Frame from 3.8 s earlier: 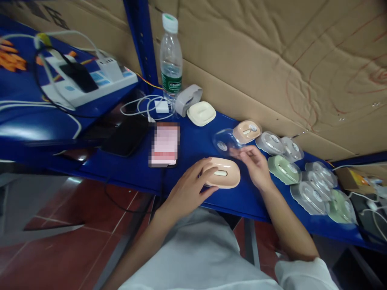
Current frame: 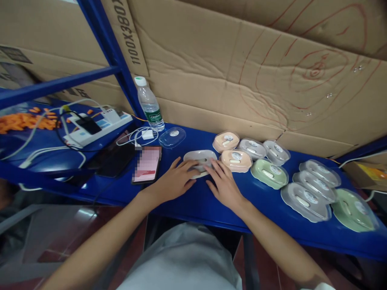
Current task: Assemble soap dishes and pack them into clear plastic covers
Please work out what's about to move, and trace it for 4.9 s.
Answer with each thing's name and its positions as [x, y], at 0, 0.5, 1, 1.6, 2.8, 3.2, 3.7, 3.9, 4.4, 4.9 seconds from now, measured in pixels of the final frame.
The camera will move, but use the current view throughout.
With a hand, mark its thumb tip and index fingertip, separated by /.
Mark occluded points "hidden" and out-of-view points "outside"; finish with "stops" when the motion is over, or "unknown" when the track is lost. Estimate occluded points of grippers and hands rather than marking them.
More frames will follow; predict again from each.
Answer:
grey soap dish tray: [200, 161] [198, 166] [200, 170] [200, 168] [201, 169] [198, 171] [198, 172] [199, 170] [203, 168] [202, 159]
clear plastic cover: [172, 137] [172, 137] [172, 137] [172, 137] [201, 166] [198, 167] [197, 169] [198, 168] [199, 165] [200, 154]
left hand: [193, 177]/[201, 174] [188, 181]/[196, 174] [189, 184]/[198, 177] [184, 159]/[189, 154] [195, 177]/[202, 169] [194, 184]/[198, 163] [194, 185]/[197, 165] [194, 184]/[196, 166] [195, 178]/[198, 162] [195, 168]/[197, 154]

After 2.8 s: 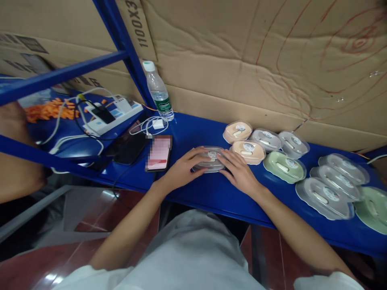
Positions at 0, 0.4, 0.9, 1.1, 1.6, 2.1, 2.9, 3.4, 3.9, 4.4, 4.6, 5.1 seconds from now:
grey soap dish tray: [210, 160] [207, 162] [207, 163] [207, 162] [210, 159] [210, 149] [204, 153] [203, 153] [203, 152] [204, 147] [204, 144] [194, 133]
clear plastic cover: [210, 157] [208, 159] [207, 159] [208, 159] [210, 156] [211, 146] [199, 136] [190, 130] [187, 119] stops
left hand: [205, 168]/[212, 160] [204, 175]/[208, 154] [203, 175]/[206, 155] [204, 175]/[206, 157] [205, 168]/[207, 153] [204, 159]/[206, 145] [193, 145]/[190, 135] [183, 137]/[179, 132] [198, 150]/[204, 141] [202, 154]/[210, 153] [201, 149]/[207, 148] [194, 140]/[198, 137]
right hand: [221, 171]/[215, 154] [221, 172]/[214, 156] [221, 172]/[213, 158] [221, 172]/[213, 157] [221, 170]/[215, 155] [221, 171]/[215, 154] [217, 175]/[210, 164] [217, 175]/[208, 162] [216, 175]/[208, 161] [216, 175]/[209, 158] [216, 175]/[208, 159] [213, 178]/[204, 165]

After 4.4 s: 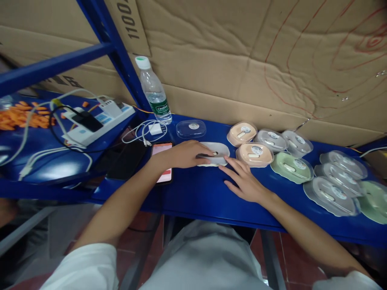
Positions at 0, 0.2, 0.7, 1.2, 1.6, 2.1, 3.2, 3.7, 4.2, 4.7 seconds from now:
cream soap dish base: [212, 164] [210, 167] [207, 163] [207, 163] [195, 163] [192, 164] [192, 164] [196, 167] [192, 176] [190, 166]
grey soap dish tray: [212, 153] [211, 149] [197, 137] [195, 136] [194, 136] [187, 137] stops
peach soap dish tray: [242, 135] [242, 135] [242, 135] [236, 135] [227, 139] [223, 142] [218, 138] [220, 127] [219, 130] [221, 129]
clear plastic cover: [243, 131] [243, 131] [243, 131] [237, 132] [228, 135] [222, 137] [212, 127] stops
left hand: [211, 161]/[218, 158] [209, 156]/[214, 153] [198, 145]/[201, 141] [196, 153]/[206, 142] [183, 149]/[204, 143] [197, 145]/[201, 139] [198, 143]/[199, 144] [212, 164]/[217, 158] [213, 182]/[225, 178] [207, 158]/[211, 158]
right hand: [227, 182]/[219, 165] [227, 182]/[218, 166] [224, 186]/[213, 173] [234, 135]/[238, 128] [232, 142]/[228, 133] [230, 146]/[226, 134] [221, 143]/[215, 141] [224, 133]/[220, 130] [223, 141]/[218, 138] [226, 154]/[219, 151]

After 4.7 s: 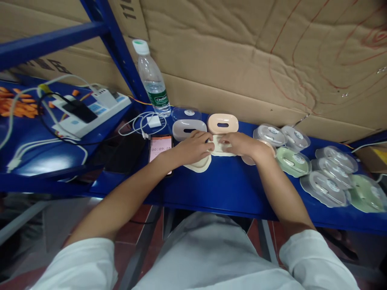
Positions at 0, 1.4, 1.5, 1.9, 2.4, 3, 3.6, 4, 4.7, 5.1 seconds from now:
clear plastic cover: [253, 150] [253, 150] [253, 150] [253, 150] [253, 150] [253, 150] [259, 149] [254, 130] [197, 113] [190, 108]
peach soap dish tray: [223, 123] [221, 124] [221, 124] [223, 126] [221, 131] [222, 136] stops
cream soap dish base: [223, 147] [226, 151] [226, 151] [226, 151] [226, 151] [228, 159] stops
left hand: [208, 152]/[212, 151] [206, 146]/[213, 141] [206, 146]/[213, 139] [206, 144]/[213, 139] [211, 165]/[217, 162] [215, 166]/[216, 165] stops
right hand: [226, 149]/[219, 145] [229, 137]/[220, 130] [227, 134]/[220, 132] [232, 129]/[225, 131] [227, 136]/[223, 137] [251, 130]/[238, 128] [260, 161]/[253, 142] [257, 129]/[256, 125] [205, 120]/[200, 114] [250, 150]/[247, 138]

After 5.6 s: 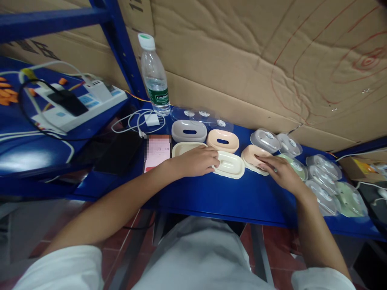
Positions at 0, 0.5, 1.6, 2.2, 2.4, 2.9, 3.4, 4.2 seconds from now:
peach soap dish tray: [256, 156] [213, 129] [208, 128] [197, 124] stops
cream soap dish base: [256, 169] [256, 169] [244, 151] [213, 150] stops
grey soap dish tray: [265, 141] [265, 141] [265, 141] [265, 141] [265, 140] [259, 147] [261, 148] [256, 144]
clear plastic cover: [266, 138] [266, 138] [266, 138] [266, 138] [266, 138] [259, 144] [228, 126] [227, 122]
left hand: [214, 168]/[215, 169] [215, 165]/[215, 163] [197, 134]/[201, 133] [212, 155]/[217, 143] [211, 153]/[218, 142] [211, 151]/[216, 141] [210, 152]/[213, 145] [209, 148]/[213, 141]
right hand: [262, 165]/[255, 159] [216, 140]/[211, 134] [255, 164]/[246, 156] [234, 153]/[229, 144] [258, 143]/[262, 131] [261, 143]/[259, 137] [230, 126]/[227, 121] [252, 151]/[249, 144]

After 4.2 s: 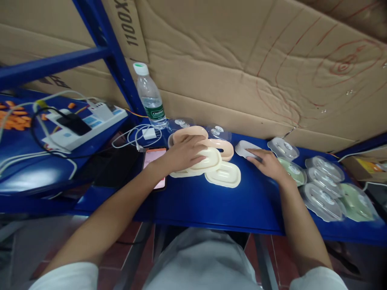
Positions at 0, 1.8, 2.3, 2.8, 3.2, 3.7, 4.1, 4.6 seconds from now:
grey soap dish tray: [249, 150] [249, 140] stops
green soap dish tray: [293, 172] [293, 172] [293, 172] [280, 161] [275, 157] [239, 157] stops
clear plastic cover: [294, 170] hidden [248, 143] [237, 137] stops
cream soap dish base: hidden hidden hidden hidden [284, 171] [284, 171] [273, 167] [278, 167]
left hand: [203, 157]/[208, 150] [204, 157]/[206, 155] stops

